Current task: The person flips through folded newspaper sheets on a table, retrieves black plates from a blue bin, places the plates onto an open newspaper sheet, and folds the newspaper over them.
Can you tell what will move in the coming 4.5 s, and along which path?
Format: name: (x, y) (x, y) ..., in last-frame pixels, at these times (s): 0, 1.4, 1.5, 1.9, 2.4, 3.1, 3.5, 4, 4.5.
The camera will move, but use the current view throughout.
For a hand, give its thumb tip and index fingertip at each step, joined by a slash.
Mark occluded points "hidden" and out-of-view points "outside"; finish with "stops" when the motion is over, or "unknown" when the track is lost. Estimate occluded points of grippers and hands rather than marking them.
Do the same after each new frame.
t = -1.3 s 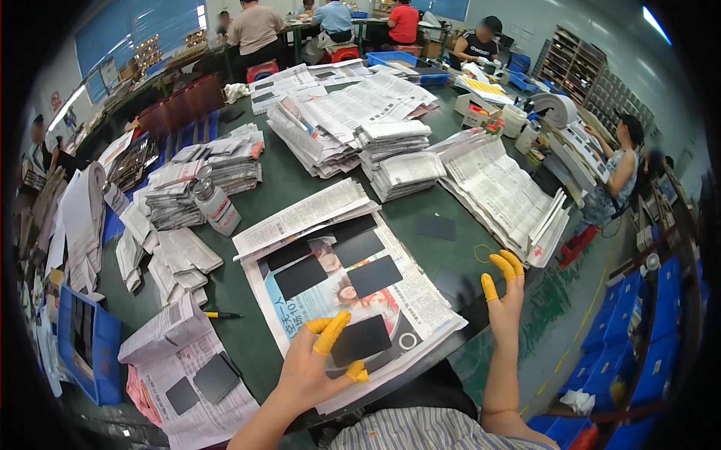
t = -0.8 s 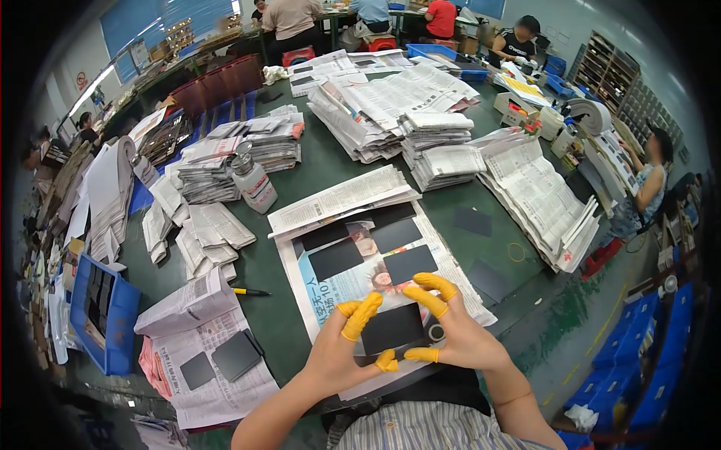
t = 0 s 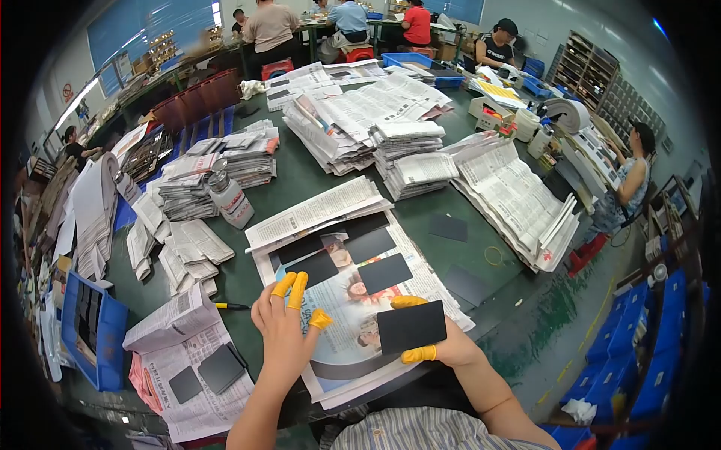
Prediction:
black rectangular plate: (411, 326) (218, 369) stops
black rectangular plate: (313, 270) (313, 270) (313, 274) (314, 288) (324, 297) (329, 324) (331, 325) (352, 310) (352, 319)
left hand: (319, 321)/(301, 284) (320, 318)/(299, 288) (319, 320)/(291, 291) (311, 315)/(279, 283) (338, 333)/(276, 278) (344, 352)/(314, 298) (345, 353)/(316, 300) (351, 356)/(332, 301) (345, 352)/(326, 296)
right hand: (403, 362)/(389, 307) (242, 339)/(221, 311) (273, 304)/(251, 280) (339, 296)/(321, 257) (356, 317)/(346, 246) (368, 346)/(357, 276) (367, 349)/(357, 285) (383, 300)/(374, 298) (400, 292)/(376, 288)

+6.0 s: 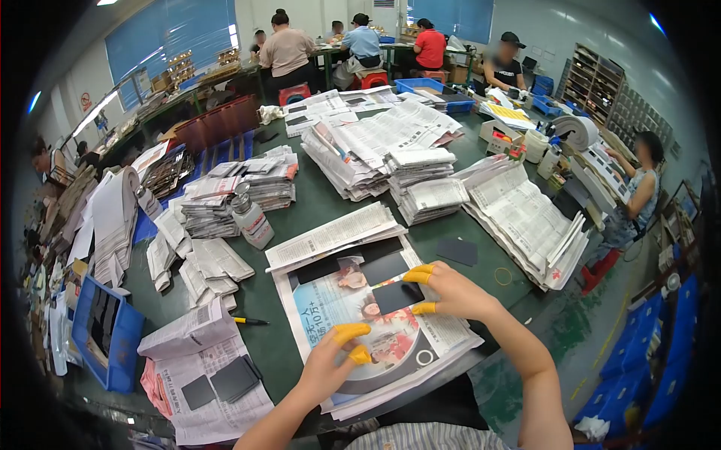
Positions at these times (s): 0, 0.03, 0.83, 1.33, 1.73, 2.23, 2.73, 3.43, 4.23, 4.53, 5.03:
black rectangular plate: (398, 296) (397, 296) (383, 345) (375, 344) (379, 348) (419, 332) (416, 333) (398, 324) (301, 350) (322, 331) (341, 349)
left hand: (357, 356)/(365, 332) (357, 356)/(365, 332) (375, 379)/(357, 320) (369, 377)/(352, 325) (372, 377)/(355, 324) (374, 376)/(353, 317) (374, 374)/(365, 326) (361, 359)/(357, 324) (362, 363)/(361, 348) (335, 336)/(339, 316) (302, 323)/(350, 315)
right hand: (418, 309)/(410, 278) (417, 310)/(408, 278) (403, 364)/(391, 321) (406, 365)/(403, 293) (398, 369)/(387, 322) (413, 366)/(398, 314) (410, 363)/(397, 313) (394, 355)/(387, 299) (313, 384)/(291, 329) (332, 356)/(304, 310) (362, 370)/(346, 302)

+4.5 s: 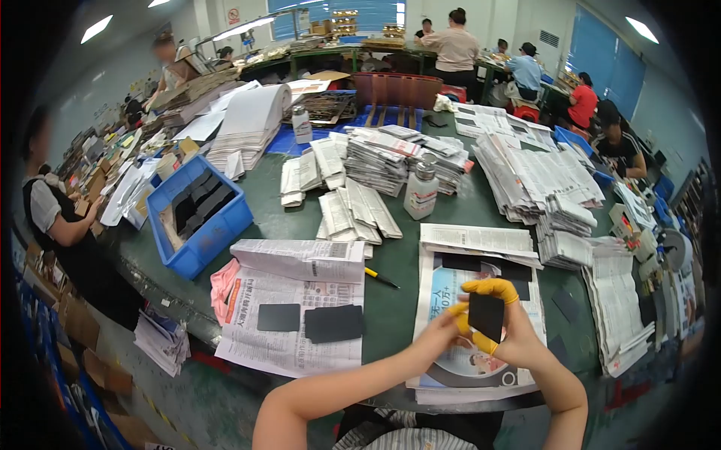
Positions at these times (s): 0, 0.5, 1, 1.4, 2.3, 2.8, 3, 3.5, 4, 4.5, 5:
black rectangular plate: (486, 315) (467, 340) (462, 338) (470, 315) (332, 324) stops
black rectangular plate: (461, 262) (461, 262) (461, 262) (461, 262) (459, 261) (458, 260) (461, 266) (483, 322) (483, 338) (479, 345) (483, 347)
left hand: (464, 326)/(474, 310) (448, 302)/(485, 314) (448, 303)/(478, 310) (441, 298)/(470, 305) (474, 333)/(487, 329) (471, 341)/(487, 333) (472, 337)/(486, 331) (477, 357)/(477, 310) (477, 364)/(481, 311) (476, 365)/(482, 314) (480, 372)/(488, 320)
right hand: (473, 341)/(477, 291) (472, 365)/(501, 301) (477, 363)/(505, 302) (483, 336)/(487, 295) (442, 290)/(438, 271) (475, 277)/(476, 248) (475, 284)/(480, 253) (501, 346)/(513, 299) (500, 364)/(546, 294) (510, 354)/(521, 328) (521, 335)/(505, 340)

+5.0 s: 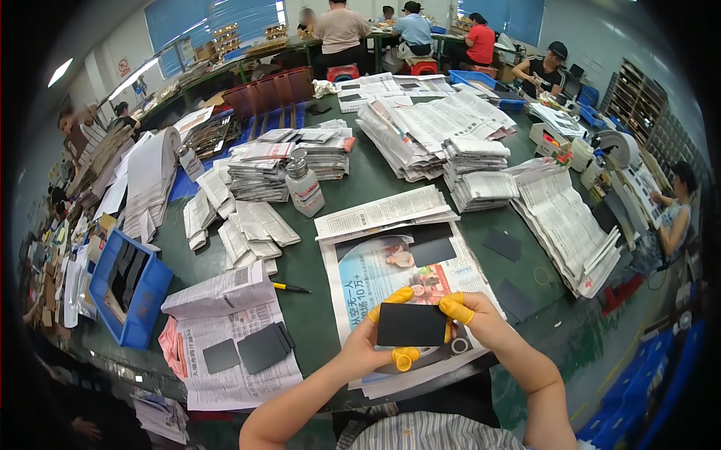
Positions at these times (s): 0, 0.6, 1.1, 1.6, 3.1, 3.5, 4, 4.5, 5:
black rectangular plate: (412, 325) (406, 315) (285, 328) (264, 348) stops
black rectangular plate: (433, 251) (433, 251) (433, 251) (433, 251) (429, 260) (397, 278) (393, 303) stops
left hand: (413, 355)/(402, 299) (406, 339)/(391, 291) (381, 313)/(376, 294) (377, 313)/(372, 297) (400, 315)/(395, 284) (402, 327)/(381, 280) (397, 330)/(376, 278) (394, 335)/(375, 284) (394, 336)/(377, 284)
right hand: (443, 303)/(432, 312) (430, 340)/(420, 288) (307, 343)/(286, 302) (293, 333)/(271, 296) (448, 284)/(440, 248) (414, 311)/(425, 245) (421, 324)/(435, 250) (422, 329)/(432, 256) (420, 329)/(431, 257)

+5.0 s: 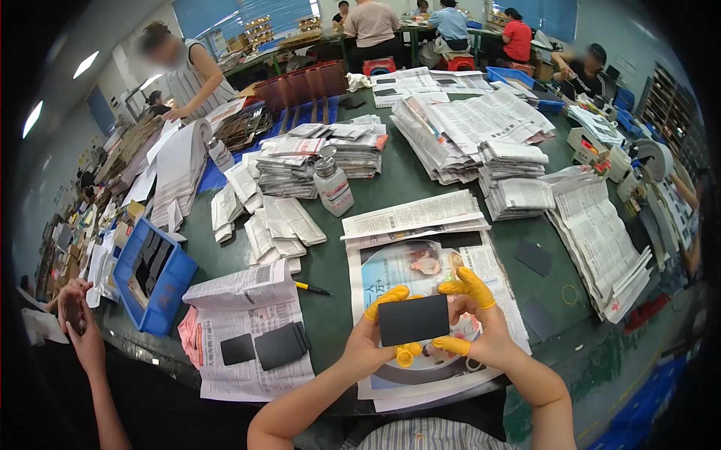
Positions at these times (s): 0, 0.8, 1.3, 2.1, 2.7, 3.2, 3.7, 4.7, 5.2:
black rectangular plate: (413, 319) (459, 319) (460, 313) (357, 283) (137, 260) (95, 258) (108, 279) (120, 287) (129, 277)
left hand: (411, 349)/(399, 295) (422, 368)/(391, 287) (422, 365)/(396, 288) (356, 308)/(342, 264) (127, 278)/(134, 245) (91, 279)/(87, 243) (105, 295)/(100, 267) (107, 300)/(106, 272) (113, 294)/(110, 268)
right hand: (437, 346)/(457, 272) (441, 354)/(430, 303) (441, 350)/(434, 300) (436, 336)/(447, 287) (429, 348)/(426, 304) (88, 255)/(84, 243) (93, 291)/(98, 265) (115, 265)/(111, 264) (115, 259)/(115, 254)

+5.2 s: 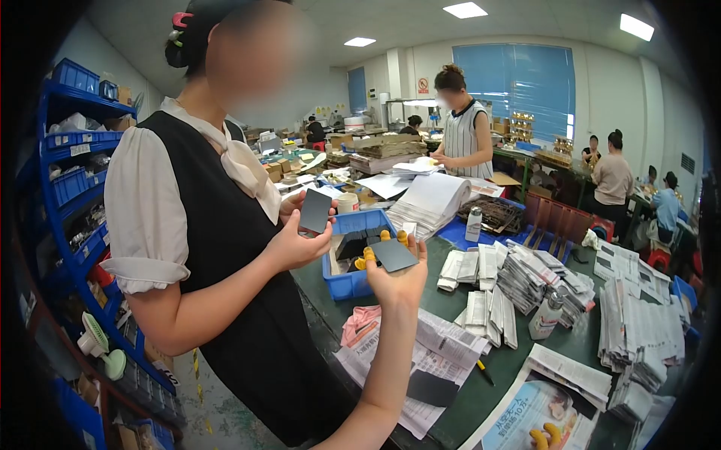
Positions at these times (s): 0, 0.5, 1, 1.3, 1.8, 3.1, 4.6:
right hand: (405, 237)/(394, 229) (443, 315)/(442, 296) (522, 447)/(530, 426) outside/(540, 433) outside/(543, 430) (534, 448)/(552, 427) outside/(588, 430)

